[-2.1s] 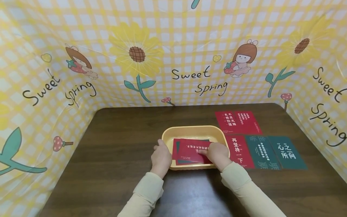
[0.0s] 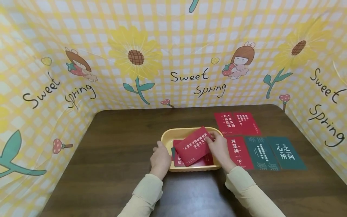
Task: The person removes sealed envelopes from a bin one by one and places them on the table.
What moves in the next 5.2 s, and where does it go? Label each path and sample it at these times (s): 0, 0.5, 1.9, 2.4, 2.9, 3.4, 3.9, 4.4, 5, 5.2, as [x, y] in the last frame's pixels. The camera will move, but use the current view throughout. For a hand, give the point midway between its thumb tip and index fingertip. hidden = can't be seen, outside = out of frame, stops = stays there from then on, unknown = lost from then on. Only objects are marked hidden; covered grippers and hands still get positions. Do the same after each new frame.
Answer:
red card with long lines of white text: [194, 146] [210, 139] hidden hidden [275, 186] stops
red card with two short white text columns: [179, 160] [179, 160] [179, 160] [179, 160] [179, 160] [179, 160] [179, 160] [195, 154] stops
left hand: [159, 150] [159, 150] [160, 149] [160, 150] [160, 150] [160, 150] [159, 144] [181, 152] [180, 153] [180, 156]
right hand: [200, 135] [222, 132] unknown

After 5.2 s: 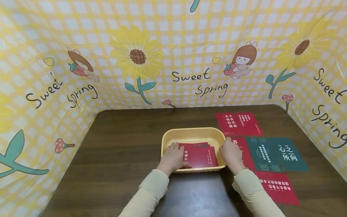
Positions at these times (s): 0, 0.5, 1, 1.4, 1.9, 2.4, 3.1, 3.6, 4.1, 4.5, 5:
red card with two short white text columns: [197, 156] [198, 157] [195, 148] [186, 130] [155, 117] [147, 127] [149, 129] stops
left hand: [181, 156] [179, 155] [178, 141] [168, 134] [140, 129] [134, 135] [139, 137] [137, 138] [137, 138] stops

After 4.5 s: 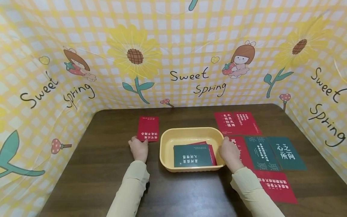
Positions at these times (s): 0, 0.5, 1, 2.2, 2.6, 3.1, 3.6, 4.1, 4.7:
dark green card with white text: [192, 156] [192, 156] [192, 156] [196, 155] [196, 155] [196, 155] [196, 155] [196, 151] [190, 131]
left hand: [137, 138] [138, 136] [163, 126] [182, 150] [182, 150] [182, 149] [182, 150] [183, 146] [174, 132]

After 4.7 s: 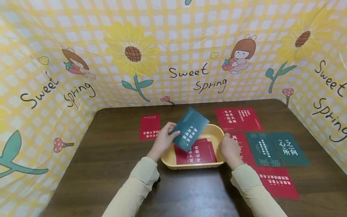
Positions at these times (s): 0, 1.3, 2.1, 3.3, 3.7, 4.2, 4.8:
dark green card with white text: [189, 129] [126, 129] stops
left hand: [174, 129] [113, 136] [113, 141] [135, 122] [169, 131] [179, 148] [179, 149]

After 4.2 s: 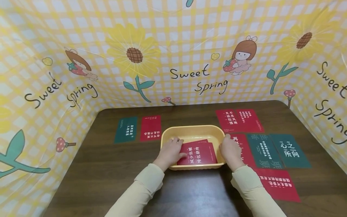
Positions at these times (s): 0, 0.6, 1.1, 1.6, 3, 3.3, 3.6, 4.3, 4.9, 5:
red card with eight large white characters: [196, 154] [197, 153] [197, 152] [196, 152] [196, 147] [196, 148] [196, 145] [188, 129] [159, 122] [156, 125]
left hand: [179, 148] [179, 150] [179, 148] [180, 148] [180, 142] [179, 142] [179, 143] [168, 135] [141, 133] [138, 135]

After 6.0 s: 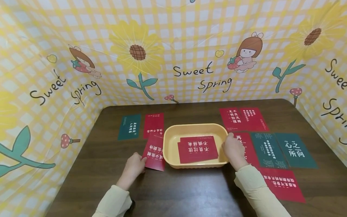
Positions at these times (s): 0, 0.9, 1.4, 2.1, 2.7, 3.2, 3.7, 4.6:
left hand: [139, 160] [133, 163] [134, 163] [167, 145] [183, 149] [183, 149] [184, 149] [182, 147]

